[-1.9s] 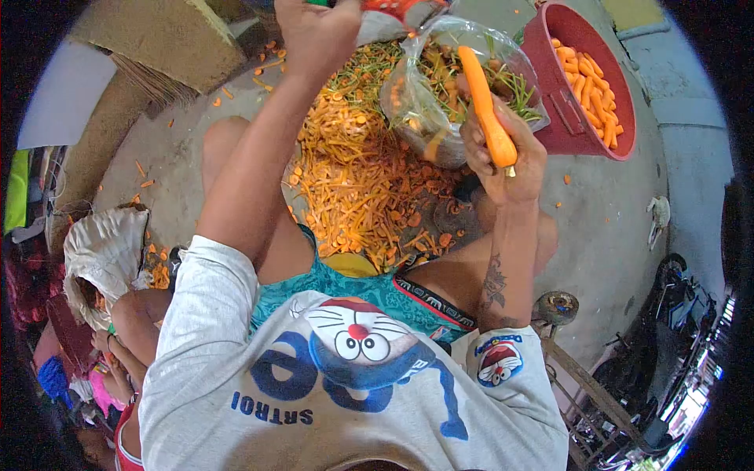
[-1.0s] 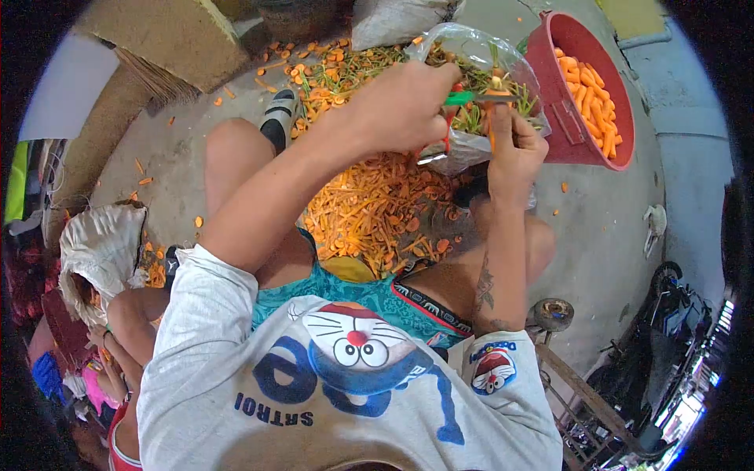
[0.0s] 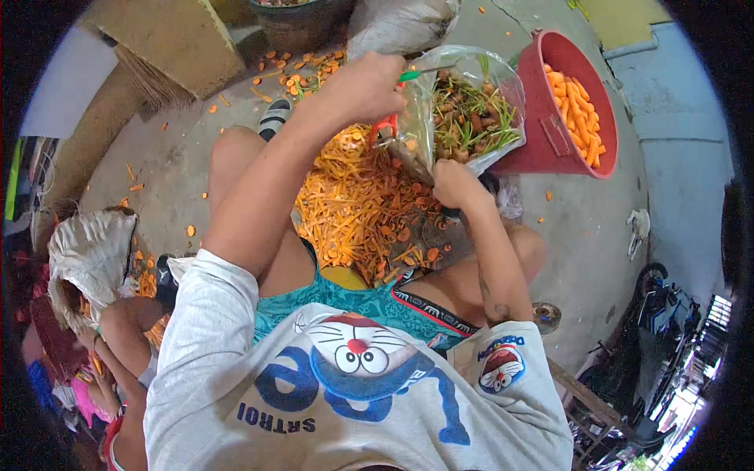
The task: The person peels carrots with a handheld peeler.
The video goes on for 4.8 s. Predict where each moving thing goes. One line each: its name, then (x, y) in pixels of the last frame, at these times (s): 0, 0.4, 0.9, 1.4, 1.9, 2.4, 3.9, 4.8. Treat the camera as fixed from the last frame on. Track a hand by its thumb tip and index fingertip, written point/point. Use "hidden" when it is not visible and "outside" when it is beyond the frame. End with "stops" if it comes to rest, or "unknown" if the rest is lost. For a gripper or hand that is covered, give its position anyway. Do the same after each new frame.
orange-red vegetable peeler: (383, 130) (376, 123) (392, 126) (416, 142) (421, 60) (434, 56) (428, 50) (470, 112)
green-handled knife: (419, 73) (411, 64) (428, 79) (449, 96) (383, 19) (388, 27) (373, 28) (435, 67)
carrot: hidden hidden (459, 126) (465, 124) (485, 115) (476, 133) (483, 127) (486, 144)
left hand: (393, 92)/(389, 81) (384, 82)/(381, 71) (398, 95)/(398, 78) (416, 103)/(413, 93) (422, 48)/(413, 46) (426, 32)/(422, 36) (429, 42)/(418, 35) (463, 83)/(452, 73)
right hand: (441, 181)/(442, 179) (454, 155)/(464, 154) (464, 108)/(458, 111) (459, 122)/(464, 114) (494, 112)/(486, 100) (494, 124)/(466, 113) (498, 122)/(475, 114) (503, 123)/(481, 109)

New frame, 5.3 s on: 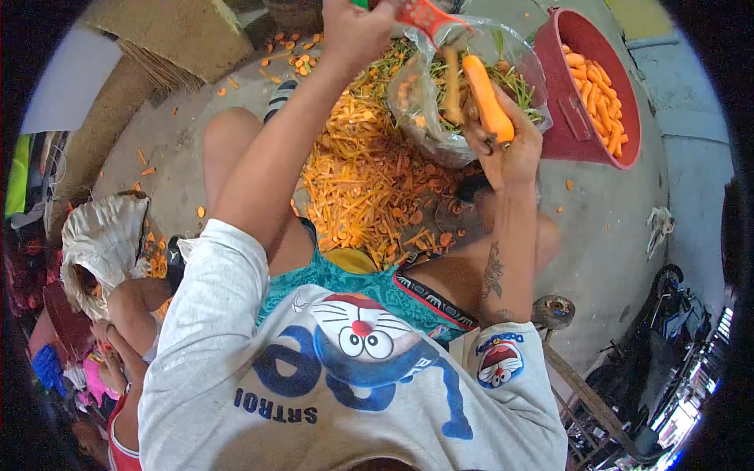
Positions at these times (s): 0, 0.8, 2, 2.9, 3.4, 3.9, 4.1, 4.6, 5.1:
orange-red vegetable peeler: (424, 15) (450, 49) (425, 107) (406, 129) (398, 110) (366, 97) (367, 100) (395, 95) (397, 106)
green-handled knife: (360, 4) (396, 18) (437, 54) (446, 79) (428, 55) (398, 35) (400, 36) (422, 38) (432, 60)
carrot: hidden hidden hidden hidden hidden hidden hidden (493, 77) (462, 103)
left hand: outside (445, 31)/(434, 26) (428, 67)/(424, 53) (424, 92)/(420, 79) (405, 69)/(400, 59) (372, 50)/(369, 39) (376, 54)/(371, 43) (402, 55)/(400, 36) (404, 71)/(404, 61)
right hand: (508, 98)/(476, 78) (512, 93)/(478, 76) (509, 99)/(477, 93) (493, 103)/(486, 101) (526, 77)/(508, 74) (447, 131)/(445, 118) (436, 129)/(436, 115) (523, 79)/(510, 66) (453, 90)/(456, 83)

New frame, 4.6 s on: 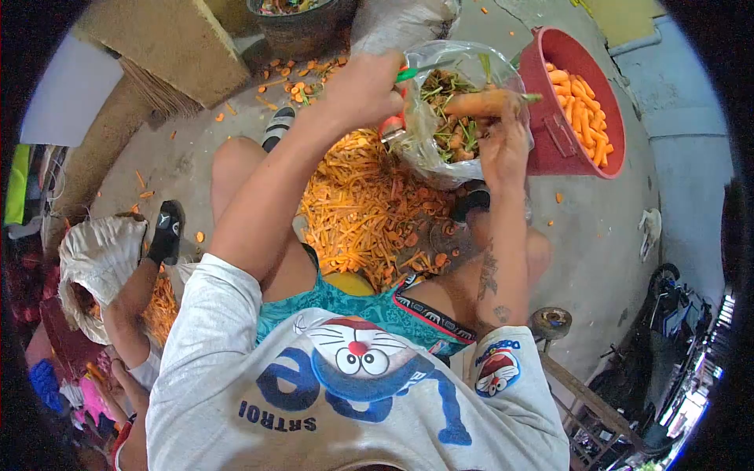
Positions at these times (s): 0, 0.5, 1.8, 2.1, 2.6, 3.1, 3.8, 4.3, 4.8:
orange-red vegetable peeler: (392, 126) (393, 136) (425, 78) (439, 89) (412, 56) (454, 113) (455, 113) (413, 52) (460, 119)
green-handled knife: (416, 72) (425, 91) (381, 34) (396, 39) (364, 29) (414, 66) (411, 65) (358, 26) (420, 81)
carrot: (481, 105) (453, 132) (479, 127) (473, 140) (473, 126) (476, 139) (476, 133) (470, 129) (479, 125)
left hand: (399, 88)/(396, 70) (400, 103)/(399, 92) (428, 74)/(419, 65) (431, 68)/(424, 63) (404, 42)/(398, 41) (432, 71)/(424, 65) (436, 75)/(429, 67) (404, 36)/(397, 32) (447, 80)/(439, 74)
right hand: (509, 106)/(497, 94) (445, 121)/(448, 113) (494, 114)/(473, 101) (485, 120)/(458, 105) (490, 121)/(463, 106) (486, 116)/(461, 107) (490, 118)/(463, 106) (488, 124)/(464, 114) (493, 116)/(465, 105)

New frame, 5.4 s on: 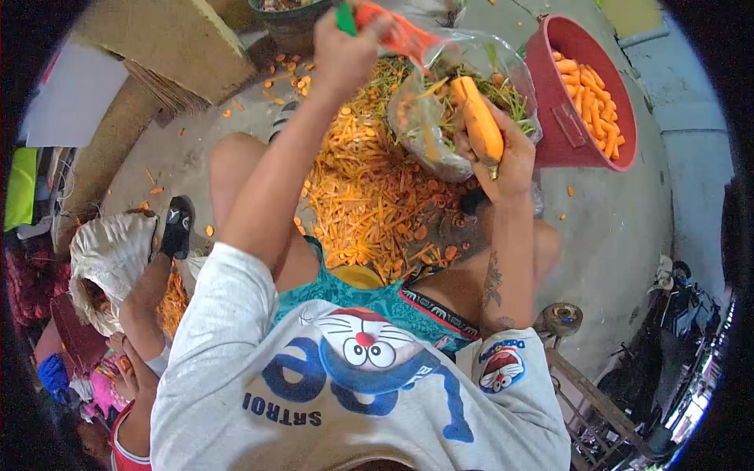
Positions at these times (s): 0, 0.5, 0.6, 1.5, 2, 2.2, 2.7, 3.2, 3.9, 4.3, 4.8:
orange-red vegetable peeler: (405, 38) (467, 112) (415, 45) (411, 96) (420, 157) (385, 139) (388, 120) (379, 123) (402, 114) (374, 137) (406, 48)
green-handled knife: (345, 15) (420, 75) (355, 22) (415, 60) (456, 110) (421, 90) (414, 63) (405, 66) (423, 67) (413, 92) (357, 17)
carrot: (478, 121) (488, 117) (479, 120) (485, 123) (474, 119) (474, 139) hidden hidden hidden hidden hidden
carrot: hidden hidden hidden hidden hidden hidden hidden hidden (483, 113) (459, 127) (469, 128)
left hand: (401, 23)/(392, 20) (457, 84)/(452, 73) (403, 26)/(395, 22) (408, 69)/(400, 58) (421, 123)/(425, 103) (404, 105)/(390, 99) (388, 82)/(385, 70) (385, 82)/(377, 71) (411, 84)/(404, 65) (393, 105)/(395, 95) (400, 32)/(394, 33)
right hand: (495, 118)/(466, 101) (505, 100)/(474, 94) (499, 108)/(469, 103) (516, 102)/(475, 93) (458, 113)/(462, 114) (462, 154)/(458, 125) (536, 78)/(510, 84) (467, 140)/(485, 139) (506, 92)/(483, 83) (447, 114)/(448, 106) (479, 109)/(458, 101)

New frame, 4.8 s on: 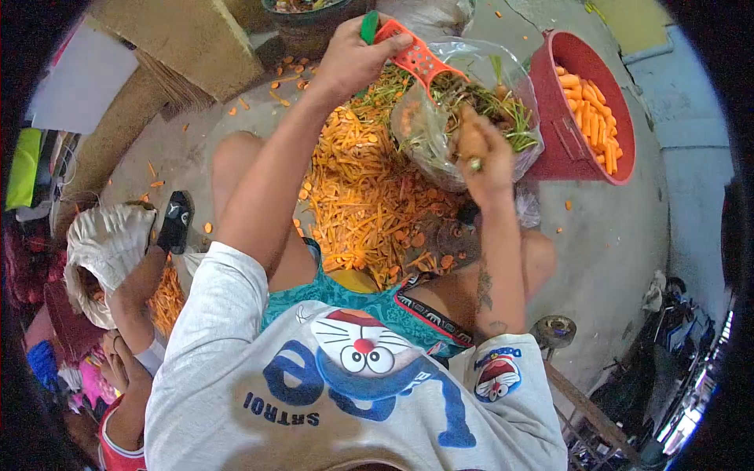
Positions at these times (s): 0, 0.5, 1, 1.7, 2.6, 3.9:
orange-red vegetable peeler: (415, 57) (449, 107) (404, 44) (395, 36) (458, 115) (447, 97)
green-handled knife: (370, 24) (419, 48) (353, 26) (341, 25) (419, 75) (400, 54)
left hand: (410, 40)/(404, 41) (446, 90)/(440, 80) (395, 24)/(389, 28) (380, 16)/(373, 22) (458, 95)/(449, 85) (437, 71)/(429, 60)

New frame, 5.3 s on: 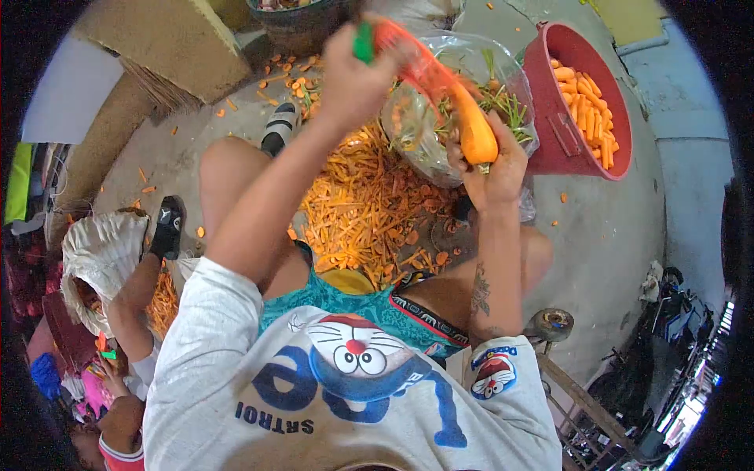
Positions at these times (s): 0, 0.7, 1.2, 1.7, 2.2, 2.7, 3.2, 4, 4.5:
orange-red vegetable peeler: (418, 65) (382, 144) (423, 157) (398, 126) (372, 127) (354, 118) (356, 116) (373, 109) (402, 152)
green-handled knife: (363, 35) (418, 96) (458, 117) (424, 71) (399, 66) (385, 53) (386, 53) (399, 57) (432, 104)
carrot: (474, 126) (476, 131) (489, 130) (525, 120) hidden hidden hidden hidden hidden
carrot: hidden hidden hidden hidden hidden hidden hidden (524, 101) (451, 141)
left hand: (403, 40)/(397, 34) (408, 111)/(403, 96) (423, 125)/(425, 103) (400, 90)/(392, 79) (378, 82)/(369, 74) (360, 71)/(353, 62) (361, 70)/(357, 59) (378, 73)/(373, 59) (405, 118)/(403, 104)
right hand: (496, 114)/(467, 108) (495, 117)/(459, 111) (510, 119)/(487, 113) (536, 111)/(523, 104) (426, 177)/(433, 180) (474, 192)/(480, 188) (493, 154)/(510, 155) (559, 88)/(531, 84) (445, 114)/(444, 115)

